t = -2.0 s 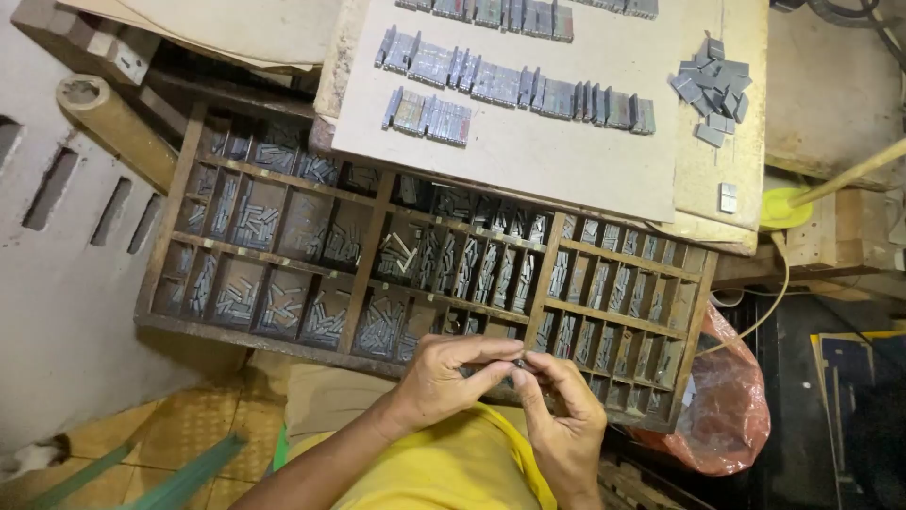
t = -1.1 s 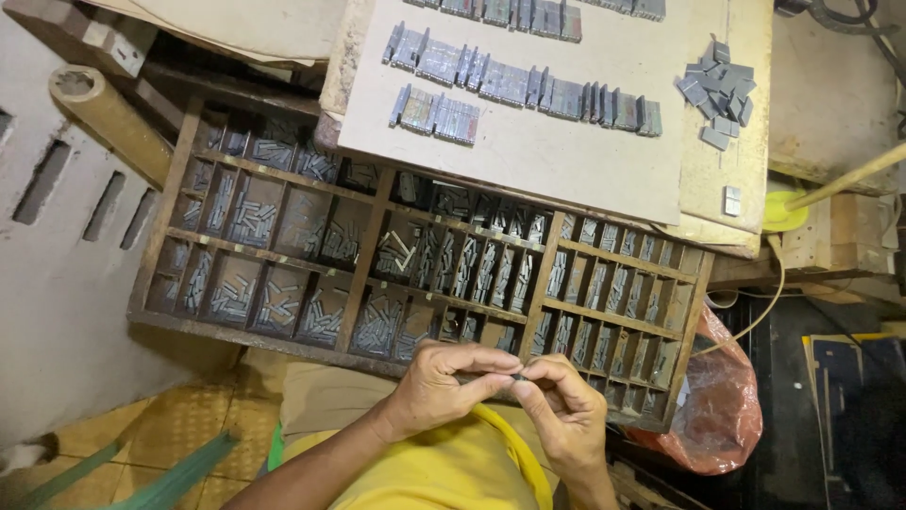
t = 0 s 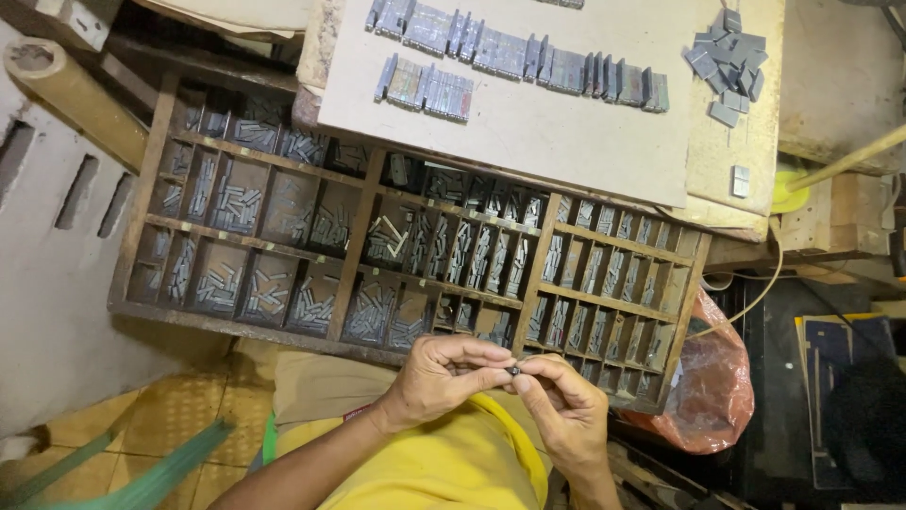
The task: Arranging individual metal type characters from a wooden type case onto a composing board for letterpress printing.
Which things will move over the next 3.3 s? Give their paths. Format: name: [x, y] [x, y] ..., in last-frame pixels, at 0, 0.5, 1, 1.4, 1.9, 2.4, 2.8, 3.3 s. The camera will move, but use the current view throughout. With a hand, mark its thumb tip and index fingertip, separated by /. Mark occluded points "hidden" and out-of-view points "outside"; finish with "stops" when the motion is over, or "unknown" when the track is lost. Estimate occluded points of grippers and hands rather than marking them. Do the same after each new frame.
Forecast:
small bunch of metal type pieces: [512, 370] [517, 372] [517, 372] [526, 384] [534, 314] [554, 327] [577, 342] [575, 345]
left hand: [508, 379]/[511, 357] [512, 381]/[517, 363] [512, 377]/[517, 356] [525, 390]/[530, 371] [528, 327]/[543, 315] [557, 341]/[567, 315] [574, 347]/[585, 327] [571, 354]/[583, 334]
right hand: [519, 384]/[515, 365] [527, 377]/[521, 369] [525, 383]/[518, 368] [534, 387]/[529, 382] [637, 335]/[632, 331] [619, 321]/[614, 315] [577, 353]/[581, 340] [571, 358]/[578, 342]

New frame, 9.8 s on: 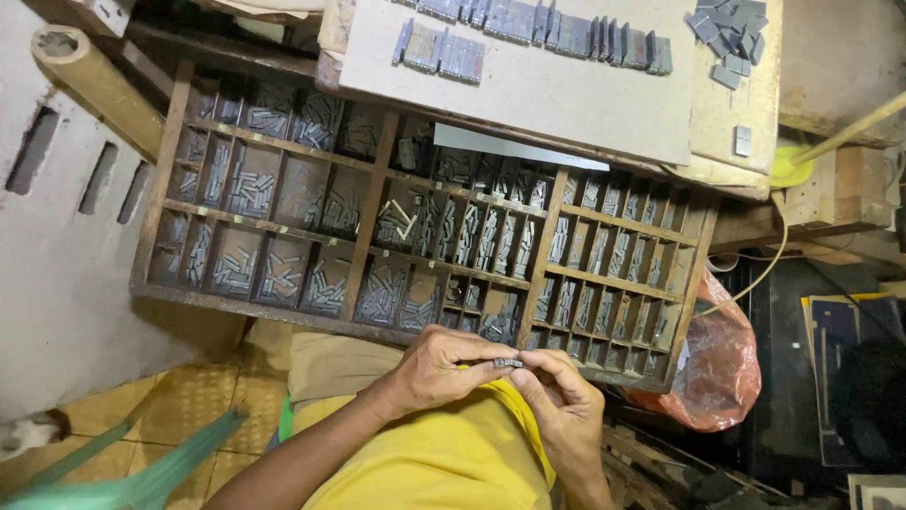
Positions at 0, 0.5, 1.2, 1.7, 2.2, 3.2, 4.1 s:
right hand: [516, 376]/[520, 356] [517, 375]/[519, 353] [515, 371]/[516, 357] [532, 369]/[528, 366] [646, 324]/[647, 318] [514, 365]/[516, 344] [518, 359]/[516, 349]

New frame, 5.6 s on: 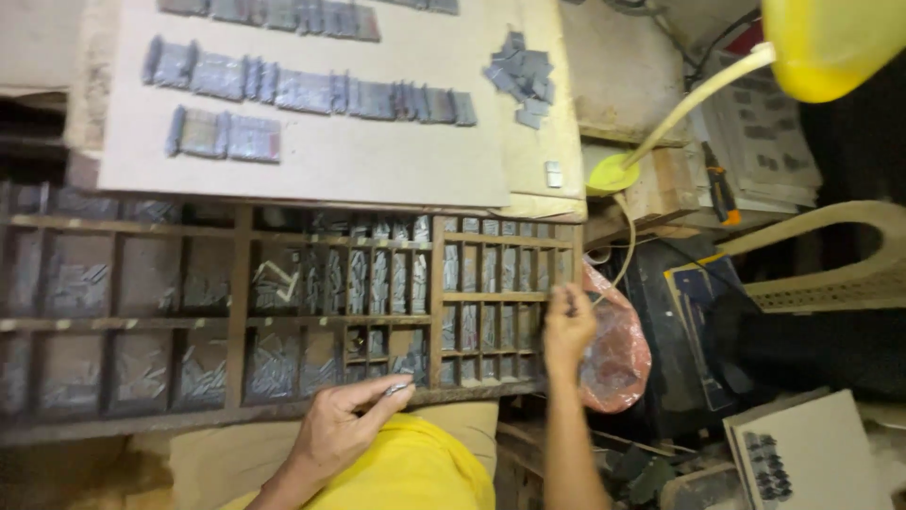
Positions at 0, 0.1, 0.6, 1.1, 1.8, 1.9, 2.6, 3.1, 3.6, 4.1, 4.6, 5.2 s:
left hand: [404, 396]/[409, 379] [409, 398]/[415, 375] [410, 407]/[417, 381] [406, 407]/[415, 380] [402, 399]/[410, 378] [400, 400]/[406, 376] [402, 396]/[404, 378] [404, 399]/[409, 380] [403, 398]/[413, 374] [408, 384]/[419, 362] [404, 389]/[414, 366] [391, 384]/[404, 362]
right hand: [560, 290]/[562, 283] [575, 285]/[579, 282] [429, 405]/[420, 381] [429, 395]/[424, 390] [572, 285]/[574, 283] [574, 285]/[575, 283] [516, 356]/[538, 328] [511, 359]/[532, 334] [556, 253]/[558, 244] [432, 386]/[423, 371] [443, 358]/[436, 356] [443, 286]/[437, 280]

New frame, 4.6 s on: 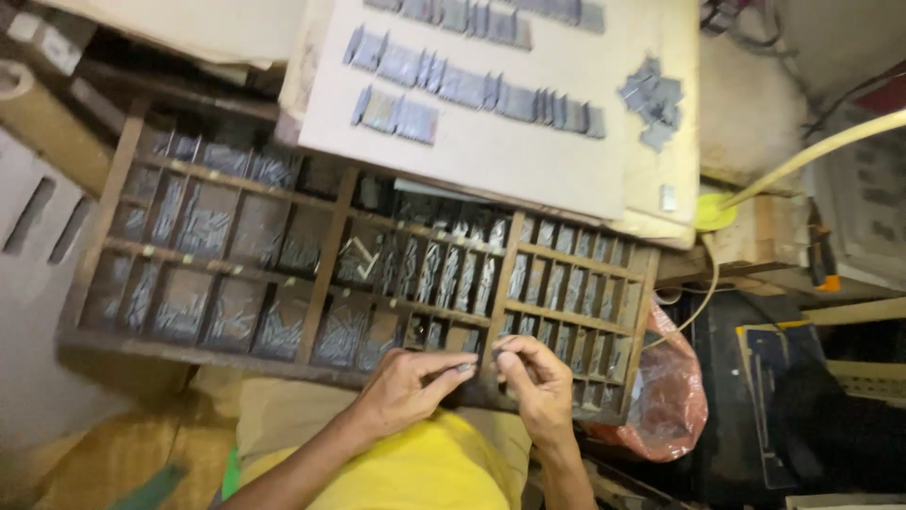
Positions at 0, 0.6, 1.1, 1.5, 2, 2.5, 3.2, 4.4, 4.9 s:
small bunch of metal type pieces: [464, 367] [458, 361] [465, 374] [466, 376] [473, 392] [454, 365] [454, 367] [450, 361] [452, 374]
left hand: [467, 374]/[477, 356] [456, 367]/[471, 349] [460, 380]/[478, 355] [463, 383]/[480, 359] [472, 400]/[485, 388] [454, 374]/[465, 358] [456, 376]/[467, 363] [449, 372]/[458, 350] [454, 378]/[464, 363]
right hand: [506, 354]/[499, 351] [517, 286]/[511, 280] [467, 386]/[465, 368] [472, 381]/[471, 373] [483, 392]/[480, 391] [598, 252]/[596, 250] [541, 340]/[577, 317] [471, 376]/[466, 354] [489, 361]/[484, 361]

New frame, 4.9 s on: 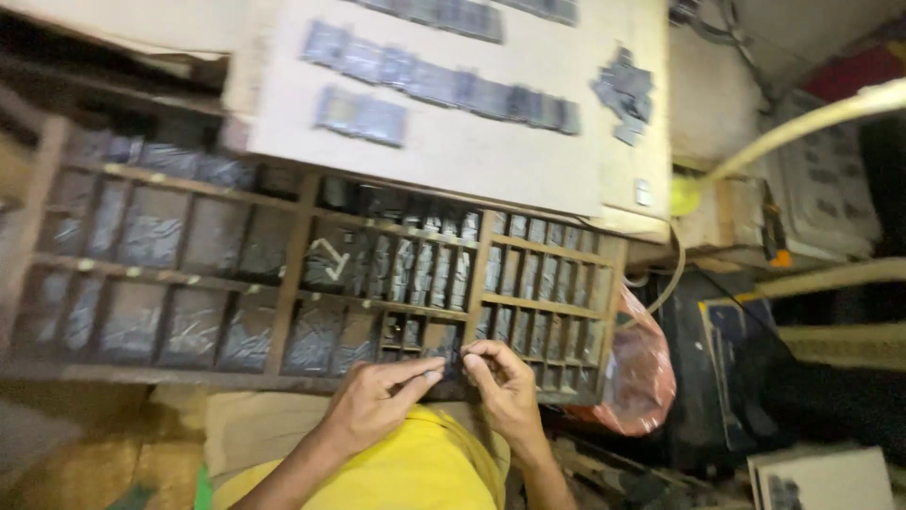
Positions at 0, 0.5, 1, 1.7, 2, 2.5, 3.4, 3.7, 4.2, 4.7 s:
small bunch of metal type pieces: [433, 373] [440, 382] [443, 385] [453, 389] [451, 391] [459, 396] [462, 399] [463, 400] [458, 383] [453, 376]
left hand: [436, 377]/[445, 361] [452, 387]/[462, 368] [441, 389]/[460, 365] [447, 397]/[456, 377] [448, 397]/[457, 378] [455, 405]/[460, 384] [457, 406]/[466, 392] [459, 409]/[470, 391] [459, 398]/[464, 373] [456, 393]/[459, 360]
right hand: [470, 356]/[464, 356] [564, 352]/[566, 338] [447, 392]/[445, 383] [457, 399]/[455, 380] [455, 398]/[453, 388] [465, 400]/[461, 394] [467, 409]/[461, 397] [470, 403]/[468, 403] [574, 314]/[566, 319] [494, 366]/[489, 366]

